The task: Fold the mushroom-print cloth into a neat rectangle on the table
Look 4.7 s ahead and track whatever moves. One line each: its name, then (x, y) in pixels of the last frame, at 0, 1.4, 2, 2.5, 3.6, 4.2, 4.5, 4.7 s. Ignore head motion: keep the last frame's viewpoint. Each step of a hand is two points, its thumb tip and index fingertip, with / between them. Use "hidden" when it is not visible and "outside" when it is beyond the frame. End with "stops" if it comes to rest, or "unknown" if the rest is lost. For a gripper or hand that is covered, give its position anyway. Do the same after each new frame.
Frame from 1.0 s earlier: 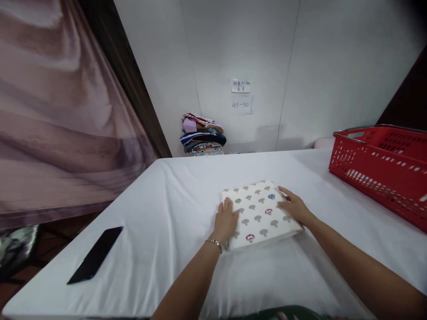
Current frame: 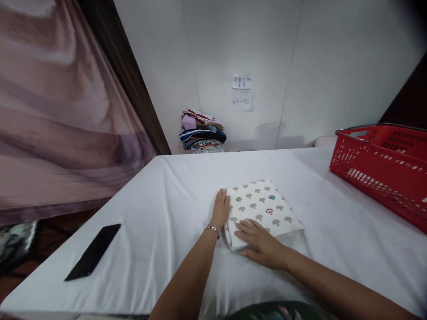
white mushroom-print cloth: (261, 211) (258, 212) (258, 212) (257, 209) (250, 210) (256, 210) stops
left hand: (228, 198)/(227, 192) (226, 217)/(229, 222) (229, 198)/(226, 199) (224, 197)/(221, 192) (244, 212)/(237, 200) (232, 208)/(225, 199) (233, 210)/(227, 200) (256, 235)/(254, 218)
right hand: (245, 255)/(235, 233) (233, 230)/(234, 235) (229, 235)/(227, 238) (228, 242)/(227, 244) (264, 214)/(263, 202) (274, 203)/(278, 194) (277, 204)/(279, 197) (278, 204)/(277, 199)

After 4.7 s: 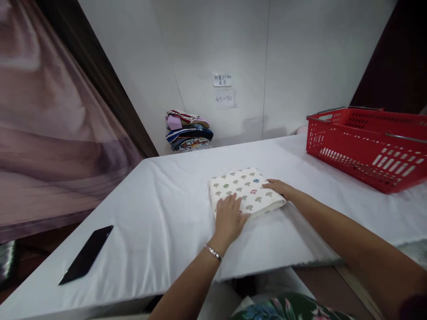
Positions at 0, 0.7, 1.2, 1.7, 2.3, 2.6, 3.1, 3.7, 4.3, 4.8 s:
white mushroom-print cloth: (246, 191) (245, 190) (246, 196) (244, 195) (248, 193) (245, 212) (241, 210) (240, 205) stops
left hand: (243, 212)/(240, 198) (237, 217)/(247, 198) (229, 217)/(240, 202) (226, 219)/(237, 204) (214, 205)/(221, 190) (204, 174)/(202, 158) (213, 190)/(202, 186) (202, 190)/(200, 192) (210, 203)/(206, 210) (213, 210)/(206, 216)
right hand: (262, 186)/(262, 182) (263, 178)/(258, 178) (267, 191)/(265, 180) (277, 213)/(265, 199) (275, 197)/(266, 184) (265, 165)/(259, 167) (250, 184)/(255, 179) (251, 186)/(250, 179) (248, 197)/(247, 190) (259, 194)/(258, 186)

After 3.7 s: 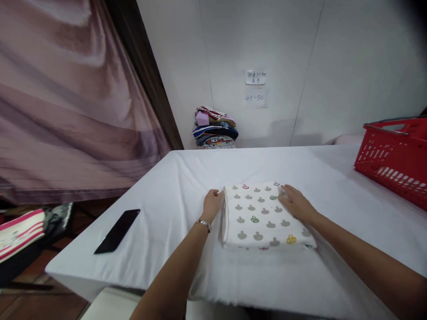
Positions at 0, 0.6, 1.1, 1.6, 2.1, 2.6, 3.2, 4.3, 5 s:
white mushroom-print cloth: (264, 216) (261, 216) (264, 216) (263, 215) (260, 216) (258, 217) (261, 215) (283, 189) (286, 204)
left hand: (224, 191)/(221, 193) (231, 208)/(226, 214) (235, 216)/(227, 221) (230, 221)/(224, 228) (242, 211)/(237, 201) (245, 208)/(237, 197) (230, 203)/(224, 196) (236, 204)/(232, 200) (256, 206)/(251, 199)
right hand: (279, 197)/(278, 188) (275, 210)/(273, 200) (289, 210)/(288, 200) (290, 214)/(288, 203) (274, 210)/(272, 195) (261, 206)/(260, 195) (282, 200)/(285, 188) (295, 176)/(299, 180) (309, 201)/(306, 205)

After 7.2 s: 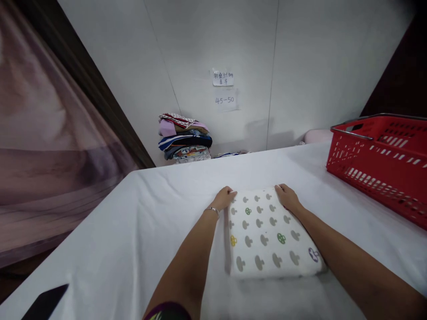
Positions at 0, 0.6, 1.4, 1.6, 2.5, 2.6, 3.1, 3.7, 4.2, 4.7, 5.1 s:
white mushroom-print cloth: (268, 231) (268, 232) (268, 231) (268, 231) (267, 233) (269, 233) (268, 230) (270, 231) (267, 230) (273, 233) (284, 233)
left hand: (235, 193)/(233, 195) (236, 189)/(233, 196) (235, 190)/(231, 192) (242, 192)/(241, 186) (244, 196)/(243, 190) (244, 197)/(243, 191) (239, 195)/(235, 189) (244, 206)/(240, 195) (236, 224)/(226, 218) unknown
right hand: (277, 186)/(275, 190) (277, 185)/(277, 192) (277, 186)/(276, 192) (278, 186)/(276, 191) (259, 199)/(261, 186) (263, 199)/(268, 188) (264, 198)/(268, 189) (265, 199)/(269, 188) (287, 212)/(294, 201) (302, 223)/(300, 201) (301, 209)/(298, 195)

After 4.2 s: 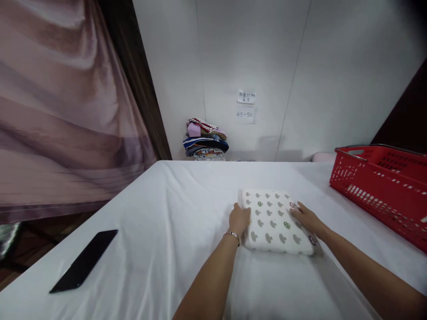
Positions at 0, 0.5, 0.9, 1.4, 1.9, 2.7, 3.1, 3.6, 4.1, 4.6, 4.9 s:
white mushroom-print cloth: (274, 220) (278, 226) (288, 222) (287, 214) (286, 214) (285, 214) (285, 223) (282, 223) stops
right hand: (291, 208)/(298, 203) (304, 218)/(304, 202) (303, 207)/(302, 197) (289, 243)/(280, 230) (288, 245)/(280, 230) (288, 246)/(280, 229) (276, 208)/(271, 207) (264, 188)/(264, 186) (265, 185)/(266, 186) (262, 186)/(263, 189) (263, 187)/(260, 184)

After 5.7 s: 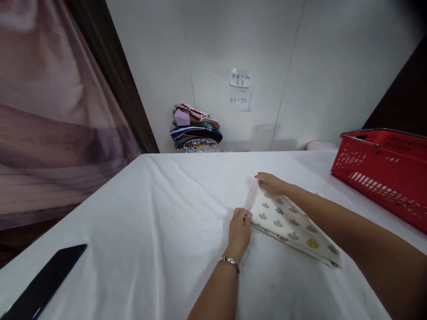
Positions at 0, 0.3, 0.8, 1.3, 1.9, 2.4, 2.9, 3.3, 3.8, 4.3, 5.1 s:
white mushroom-print cloth: (290, 220) (290, 219) (289, 218) (291, 219) (290, 217) (292, 214) (287, 208) stops
left hand: (249, 214)/(252, 220) (249, 214)/(250, 221) (249, 214)/(250, 223) (251, 213)/(249, 223) (251, 212)/(249, 222) (249, 212)/(250, 211) (255, 211)/(248, 209) (264, 208)/(256, 209) (265, 206)/(259, 208) (258, 208)/(255, 210) (255, 199)/(252, 201)
right hand: (262, 185)/(258, 188) (260, 186)/(255, 187) (257, 188)/(255, 189) (260, 189)/(259, 180) (267, 188)/(267, 181) (311, 202)/(319, 193) (307, 197)/(311, 188) (309, 201)/(312, 190) (308, 201)/(310, 193) stops

